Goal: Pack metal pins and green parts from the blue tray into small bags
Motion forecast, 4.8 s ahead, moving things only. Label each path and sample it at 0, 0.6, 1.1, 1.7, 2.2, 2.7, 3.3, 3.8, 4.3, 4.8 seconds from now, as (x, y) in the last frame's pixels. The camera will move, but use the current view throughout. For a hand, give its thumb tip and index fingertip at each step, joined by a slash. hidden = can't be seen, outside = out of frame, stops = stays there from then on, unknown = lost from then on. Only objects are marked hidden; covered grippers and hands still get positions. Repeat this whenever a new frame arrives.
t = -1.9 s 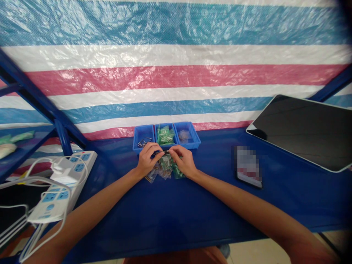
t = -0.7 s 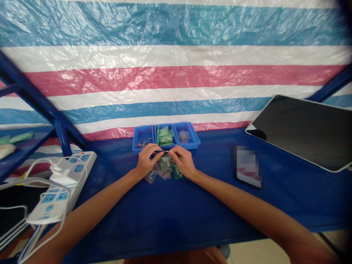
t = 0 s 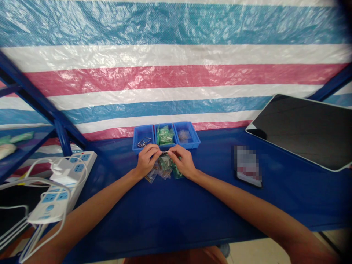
left hand: (160, 153)/(161, 154) (159, 152)/(160, 151) (159, 154)/(159, 156) (159, 152)/(164, 145) (162, 153)/(164, 150) (162, 154)/(164, 153) (162, 154)/(165, 153) (161, 154)/(164, 152) (164, 156)/(165, 155) (160, 151)/(160, 149)

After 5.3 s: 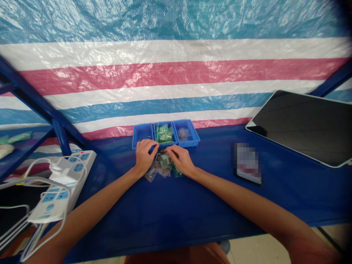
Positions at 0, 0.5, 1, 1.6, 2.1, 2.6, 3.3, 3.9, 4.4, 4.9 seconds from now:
left hand: (159, 146)/(159, 146) (158, 146)/(160, 146) (149, 145)/(151, 143) (156, 145)/(159, 142) (161, 140)/(160, 144) (161, 141)/(159, 145) (155, 133)/(158, 136) (166, 144)/(161, 145) (166, 138)/(163, 139) (162, 139)/(164, 143)
right hand: (169, 151)/(165, 153) (169, 152)/(165, 153) (173, 148)/(170, 148) (170, 150)/(166, 150) (168, 153)/(165, 153) stops

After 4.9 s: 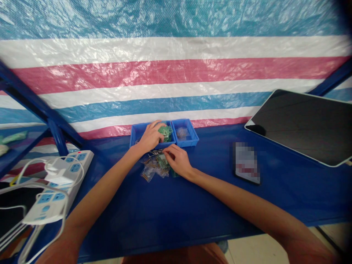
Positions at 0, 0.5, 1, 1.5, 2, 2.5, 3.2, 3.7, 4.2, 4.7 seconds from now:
left hand: (160, 139)/(162, 143) (157, 140)/(161, 141) (161, 141)/(162, 136) (163, 135)/(162, 136) (151, 134)/(153, 133) (155, 153)/(156, 151) (156, 151)/(158, 152) (161, 148)/(161, 150) (158, 153)/(160, 151) (156, 150)/(158, 151)
right hand: (166, 154)/(163, 154) (166, 153)/(162, 154) (166, 154)/(163, 155) (166, 154)/(163, 155) (166, 153)/(162, 154) (167, 153)/(164, 153) (168, 152)/(163, 152) (170, 148)/(169, 144) (168, 150)/(166, 152) (167, 151)/(166, 151)

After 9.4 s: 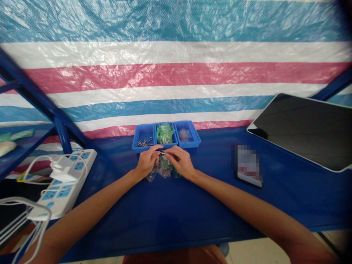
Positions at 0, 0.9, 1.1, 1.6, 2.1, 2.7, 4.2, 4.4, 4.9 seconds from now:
small green plastic bag: (177, 172) (177, 172) (177, 172) (177, 172) (177, 172) (177, 164) (170, 154) (170, 153) (166, 154)
left hand: (158, 152)/(163, 147) (161, 154)/(161, 154) (156, 152)/(158, 150) (148, 142)/(147, 138) (153, 148)/(156, 151) (153, 149)/(156, 153) (164, 156)/(164, 152) (164, 157)/(165, 152) (160, 152)/(162, 150)
right hand: (167, 156)/(164, 154) (170, 153)/(168, 157) (170, 152)/(167, 156) (170, 152)/(167, 156) (169, 151)/(167, 154) (176, 177)/(175, 164) (174, 149)/(173, 149) (174, 148)/(175, 148) (171, 149)/(171, 146)

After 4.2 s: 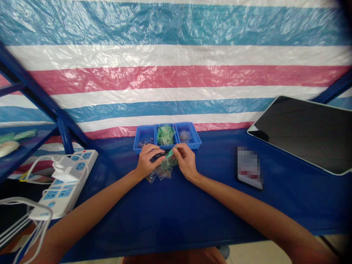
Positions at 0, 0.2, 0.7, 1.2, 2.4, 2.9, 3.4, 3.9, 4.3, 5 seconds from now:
small green plastic bag: (171, 155) (171, 154) (167, 155) (164, 156) (167, 153) (166, 155) (167, 152) (167, 154) (165, 153) (164, 152)
right hand: (175, 150)/(173, 150) (175, 149)/(175, 149) (172, 151)/(171, 147) (169, 155)/(168, 157) (176, 155)/(167, 148) (171, 154)/(169, 155) (171, 154)/(171, 144) (170, 157)/(168, 152) stops

